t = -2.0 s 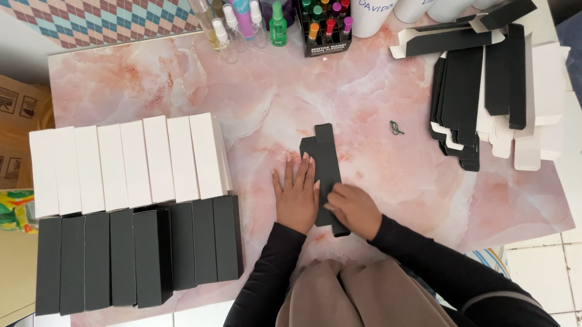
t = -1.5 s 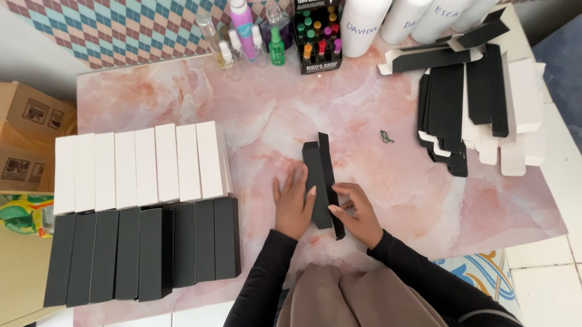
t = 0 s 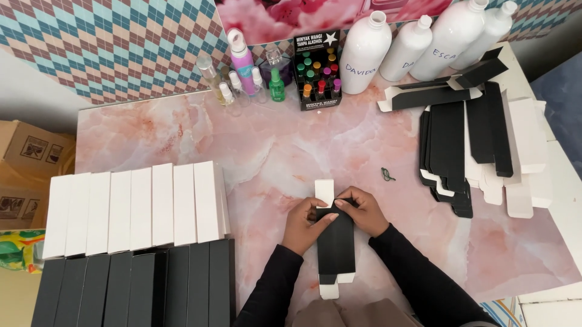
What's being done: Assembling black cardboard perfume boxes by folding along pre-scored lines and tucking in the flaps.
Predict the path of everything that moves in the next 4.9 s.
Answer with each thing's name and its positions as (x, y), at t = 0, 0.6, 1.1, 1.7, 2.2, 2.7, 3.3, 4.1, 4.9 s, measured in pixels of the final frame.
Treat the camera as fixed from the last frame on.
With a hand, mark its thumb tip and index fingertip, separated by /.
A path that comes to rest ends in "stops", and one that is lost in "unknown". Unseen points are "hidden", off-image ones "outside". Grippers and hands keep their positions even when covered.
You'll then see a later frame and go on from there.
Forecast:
black cardboard perfume box: (336, 241) (336, 243) (337, 239) (335, 234) (306, 185) (320, 219) (327, 233) stops
left hand: (334, 215)/(326, 207) (324, 208)/(319, 196) (331, 209)/(328, 211) (322, 208)/(318, 194) (289, 189)/(288, 176) (313, 199)/(304, 178) (321, 211)/(316, 187) (322, 202)/(325, 198) (327, 203)/(325, 204)
right hand: (338, 200)/(337, 202) (333, 204)/(332, 204) (339, 199)/(338, 205) (347, 193)/(344, 199) (378, 179)/(360, 191) (336, 219)/(336, 198) (337, 204)/(341, 196) (340, 202)/(340, 187) (337, 200)/(338, 205)

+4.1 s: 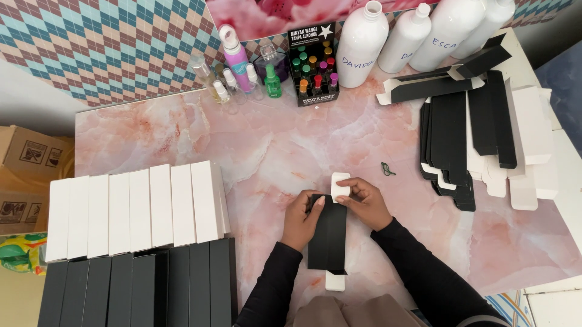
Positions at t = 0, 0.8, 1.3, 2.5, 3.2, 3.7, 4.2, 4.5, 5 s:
black cardboard perfume box: (328, 233) (328, 233) (327, 233) (323, 246) (334, 249) (330, 243) (333, 256) (334, 259) (329, 261)
left hand: (320, 199)/(323, 195) (325, 200)/(322, 201) (325, 201)/(321, 199) (315, 219)/(303, 191) (336, 262)/(321, 223) (329, 257)/(304, 233) (327, 262)/(333, 245) (333, 264)/(334, 249) (337, 269)/(318, 248)
right hand: (338, 199)/(338, 184) (335, 197)/(337, 202) (334, 195)/(333, 194) (338, 224)/(335, 206) (352, 262)/(350, 220) (346, 255)/(348, 228) (343, 259)/(333, 250) (347, 282)/(343, 255) (344, 250)/(336, 246)

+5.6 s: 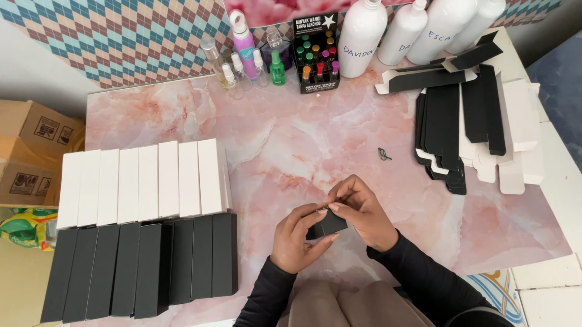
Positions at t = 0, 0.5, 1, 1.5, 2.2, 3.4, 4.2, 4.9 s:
black cardboard perfume box: (327, 223) (314, 212) (313, 198) (318, 203) (341, 187) (323, 211) (320, 209) (318, 212)
left hand: (337, 235)/(323, 211) (320, 225)/(298, 208) (312, 223)/(329, 228) (317, 222)/(323, 220) (311, 211)/(293, 190) (310, 218)/(309, 199) (317, 222)/(312, 205) (320, 226)/(312, 207)
right hand: (332, 204)/(340, 199) (331, 231)/(330, 248) (338, 222)/(339, 215) (335, 215)/(341, 215) (330, 202)/(328, 202) (338, 223)/(322, 220) (330, 211)/(322, 190) (322, 197)/(329, 185)

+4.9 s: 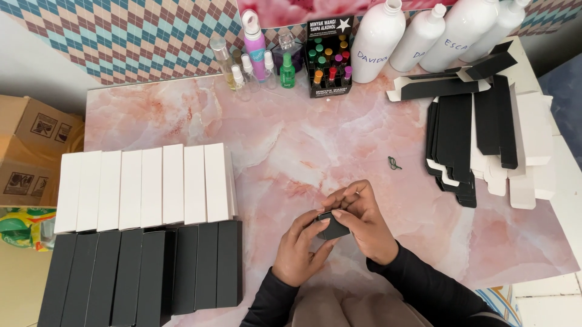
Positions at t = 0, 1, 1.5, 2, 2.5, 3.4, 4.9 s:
black cardboard perfume box: (332, 225) (319, 229) (319, 225) (308, 227) (307, 226) (309, 221) (306, 219)
left hand: (332, 239)/(326, 221) (312, 223)/(287, 192) (327, 238)/(306, 208) (314, 239)/(307, 227) (307, 239)/(310, 237) (313, 261)/(305, 234) (310, 258)/(304, 232)
right hand: (336, 210)/(345, 199) (323, 236)/(320, 206) (342, 220)/(344, 183) (329, 231)/(319, 229) (324, 238)/(315, 233) (304, 208)/(309, 184) (310, 170)/(312, 168)

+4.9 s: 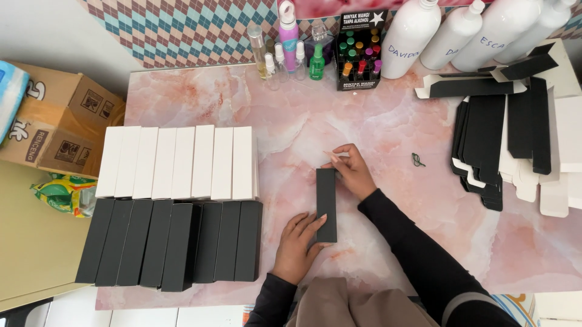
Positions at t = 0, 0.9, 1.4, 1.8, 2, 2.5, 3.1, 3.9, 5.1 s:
right hand: (333, 158)/(335, 156) (315, 170)/(322, 160) (325, 210)/(325, 167) (325, 178)/(334, 171) (329, 167)/(339, 170) (319, 221)/(317, 175) (331, 157)/(333, 161) (323, 180)/(332, 166) (337, 168)/(340, 163)

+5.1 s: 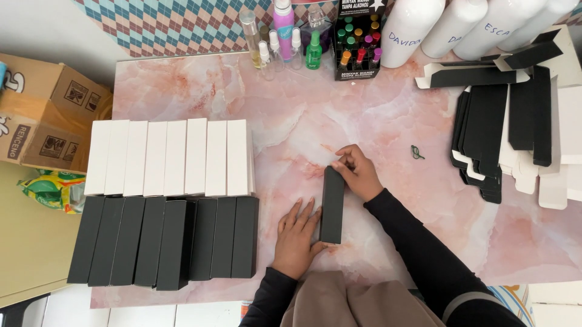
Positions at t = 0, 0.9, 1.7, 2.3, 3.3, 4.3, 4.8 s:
black cardboard perfume box: (332, 205) (255, 257) (172, 254) (181, 254) hidden hidden hidden
flat black cardboard box blank: (529, 114) (529, 114) (529, 114) (529, 114) (529, 114) (531, 113) (484, 180)
left hand: (329, 241)/(320, 209) (264, 293)/(271, 287) (178, 291)/(181, 286) (247, 293)/(248, 284) (376, 240)/(384, 205) (571, 166)/(537, 145) (488, 158)/(526, 176)
right hand: (334, 163)/(338, 157) (268, 215)/(263, 205) (211, 217)/(195, 217) (267, 217)/(256, 205) (369, 226)/(367, 223) (530, 159)/(533, 150) (505, 237)/(502, 243)

